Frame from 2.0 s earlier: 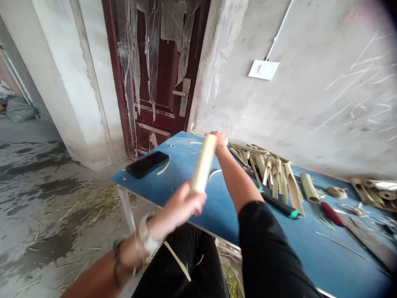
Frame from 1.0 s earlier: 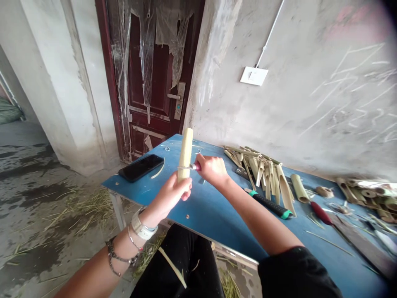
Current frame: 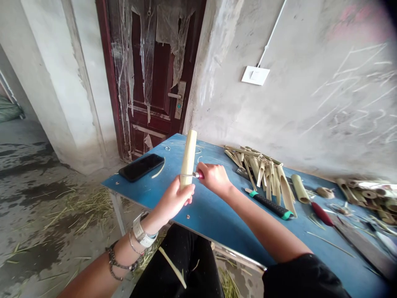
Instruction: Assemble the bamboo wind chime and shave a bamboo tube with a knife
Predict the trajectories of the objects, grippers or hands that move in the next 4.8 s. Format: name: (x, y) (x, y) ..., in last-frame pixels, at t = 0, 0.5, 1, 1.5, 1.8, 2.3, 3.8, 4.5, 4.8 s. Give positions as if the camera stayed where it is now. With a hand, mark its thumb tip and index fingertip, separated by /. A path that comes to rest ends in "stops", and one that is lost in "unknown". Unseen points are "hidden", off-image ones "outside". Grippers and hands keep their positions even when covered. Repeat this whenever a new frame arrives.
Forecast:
pale shaved bamboo tube: (188, 162) (178, 162) (198, 165) (186, 156) (189, 152) (224, 207) (191, 153) (240, 217) (195, 160)
small red-handled knife: (199, 175) (190, 166) (198, 160) (205, 155) (198, 166) (217, 136) (204, 162) (228, 138) (230, 151)
left hand: (195, 185)/(192, 186) (188, 180)/(183, 182) (212, 193)/(207, 190) (194, 174)/(189, 176) (196, 174)/(192, 173) (214, 222)/(207, 214) (197, 173)/(192, 179) (224, 230)/(217, 226) (198, 176)/(195, 182)
right hand: (198, 171)/(199, 172) (190, 162)/(191, 162) (207, 145)/(210, 147) (205, 156)/(206, 156) (198, 162)/(199, 165) (208, 141)/(209, 153) (205, 160)/(205, 160) (221, 144)/(222, 145) (225, 153)/(224, 154)

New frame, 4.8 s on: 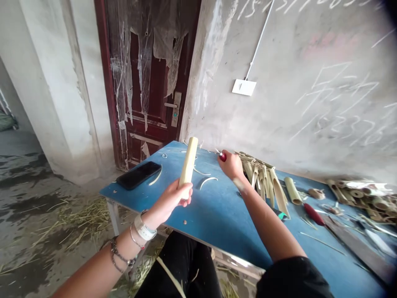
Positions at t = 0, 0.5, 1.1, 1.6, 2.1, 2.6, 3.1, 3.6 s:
pale shaved bamboo tube: (188, 166) (193, 163) (208, 174) (207, 173) (190, 172) (188, 178) (189, 168) (185, 178)
small red-handled knife: (222, 156) (204, 176) (220, 184) (215, 185) (198, 156) (214, 151) (200, 181) (194, 172)
left hand: (192, 180)/(189, 186) (202, 182)/(198, 185) (218, 194)/(216, 195) (213, 196)/(210, 193) (200, 190)/(196, 191) (199, 199)/(194, 198) (200, 189)/(195, 189) (196, 195)/(190, 198)
right hand: (217, 158)/(217, 159) (203, 175)/(203, 177) (217, 186)/(219, 189) (215, 184)/(213, 185) (197, 154)/(198, 154) (214, 152)/(213, 153) (199, 177)/(201, 179) (193, 168)/(193, 168)

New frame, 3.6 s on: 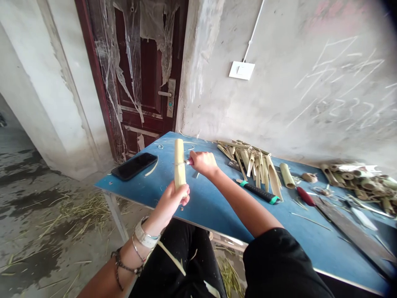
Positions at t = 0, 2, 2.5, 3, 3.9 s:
pale shaved bamboo tube: (180, 167) (201, 158) (202, 159) (196, 138) (243, 145)
small red-handled knife: (190, 161) (207, 158) (207, 160) (215, 158) hidden
left hand: (191, 183)/(185, 187) (199, 164)/(199, 166) (200, 166)/(200, 167) (198, 149)/(197, 148) (240, 151)/(233, 150)
right hand: (189, 158)/(189, 158) (207, 161)/(209, 160) (207, 162)/(209, 161) (213, 161)/(215, 160) (208, 167)/(208, 166)

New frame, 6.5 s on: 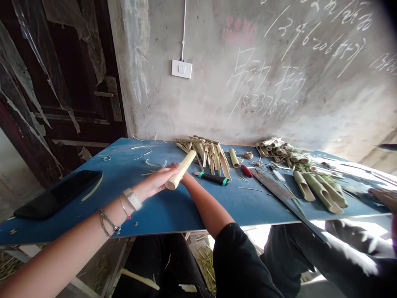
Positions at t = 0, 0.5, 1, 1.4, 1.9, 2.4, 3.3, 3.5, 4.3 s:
pale shaved bamboo tube: (181, 170) (161, 168) (156, 164) (157, 160) (157, 165) (157, 164) (152, 160) (147, 159) (172, 184)
left hand: (178, 171)/(181, 174) (161, 169)/(164, 169) (151, 159)/(158, 172) (155, 158)/(159, 168) (159, 165)/(157, 171) (160, 168)/(160, 169) (158, 168)/(158, 168) (155, 167)/(153, 165) (172, 196)/(172, 187)

